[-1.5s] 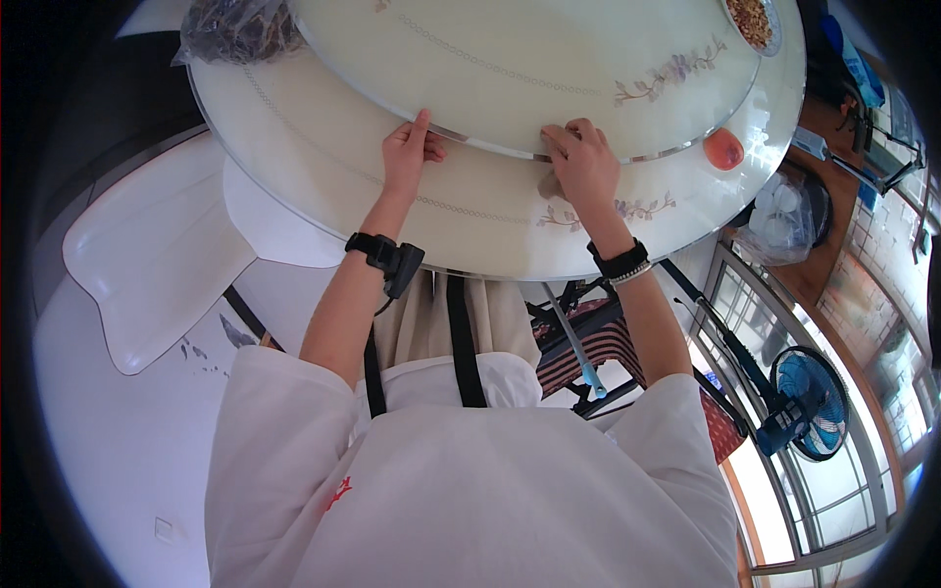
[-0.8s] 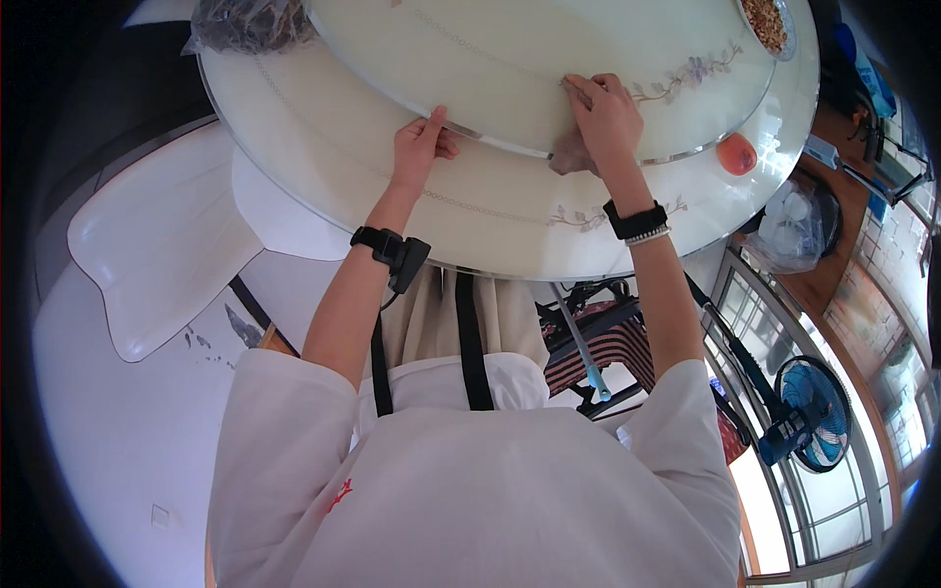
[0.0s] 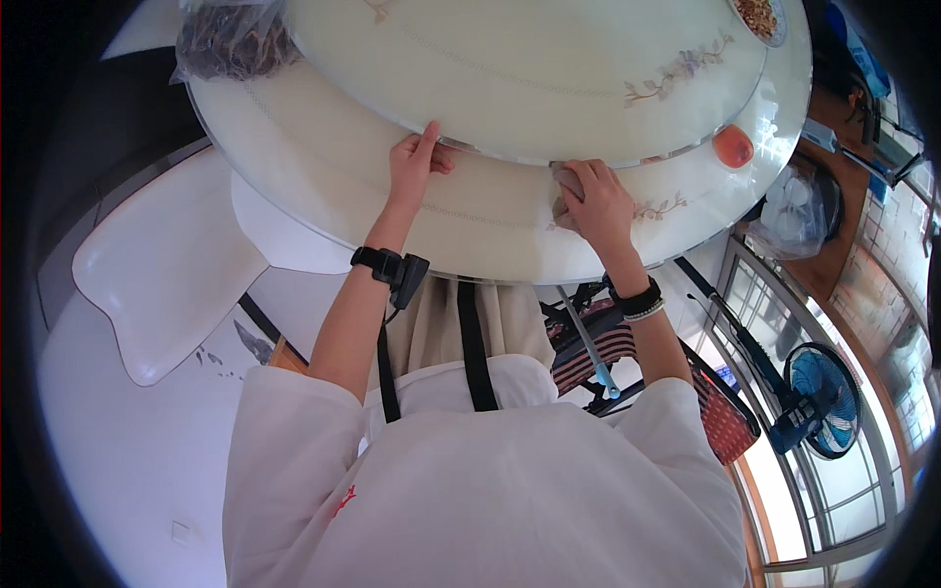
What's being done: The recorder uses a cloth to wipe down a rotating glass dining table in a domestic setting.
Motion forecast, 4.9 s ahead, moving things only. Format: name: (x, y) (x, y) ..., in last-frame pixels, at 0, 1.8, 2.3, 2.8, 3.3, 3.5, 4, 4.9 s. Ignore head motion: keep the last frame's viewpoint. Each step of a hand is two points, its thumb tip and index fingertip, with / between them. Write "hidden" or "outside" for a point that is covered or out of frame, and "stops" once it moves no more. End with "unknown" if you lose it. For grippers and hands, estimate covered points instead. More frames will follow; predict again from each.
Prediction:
gray-brown cleaning cloth: (566, 193) (563, 189) (550, 186) (528, 181) (491, 162) (507, 175) (563, 185) (528, 185)
right hand: (567, 183)/(570, 162) (559, 181)/(557, 165) (545, 171)/(543, 161) (520, 163)/(518, 155) (458, 149)/(451, 136) (504, 164)/(498, 149) (560, 171)/(557, 156) (530, 171)/(524, 155)

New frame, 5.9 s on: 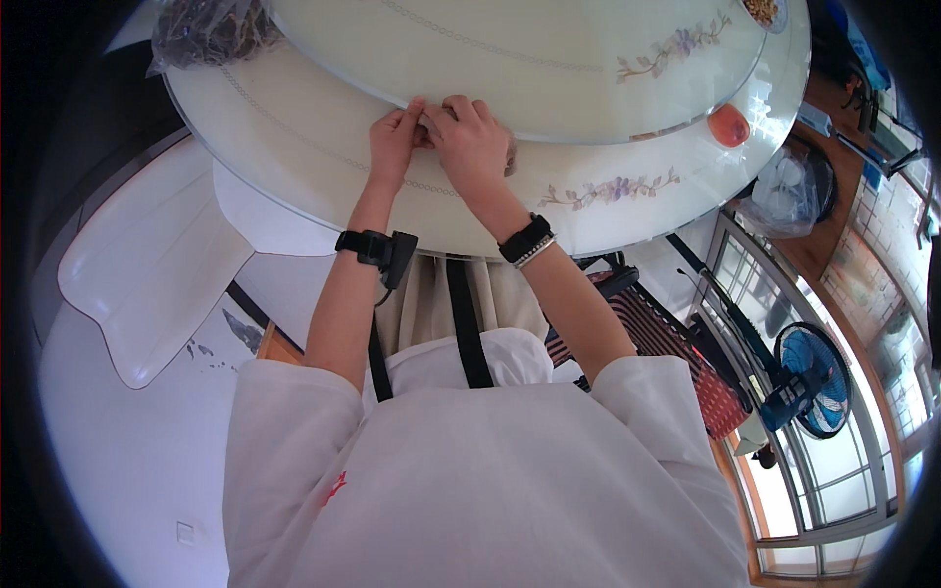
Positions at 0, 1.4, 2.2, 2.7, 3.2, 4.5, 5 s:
gray-brown cleaning cloth: (478, 143) (492, 74) (518, 118) (507, 97) (514, 139) (515, 109) (501, 126)
left hand: (421, 95)/(421, 126) (353, 59)/(362, 56) (351, 58)/(359, 57) (350, 58)/(358, 56) (350, 58)/(354, 53) (347, 56)/(349, 54) (351, 59)/(349, 60)
right hand: (439, 126)/(433, 112) (467, 25)/(469, 17) (508, 89)/(517, 78) (491, 48)/(505, 39) (507, 117)/(514, 101) (505, 68)/(519, 56) (493, 101)/(512, 94)

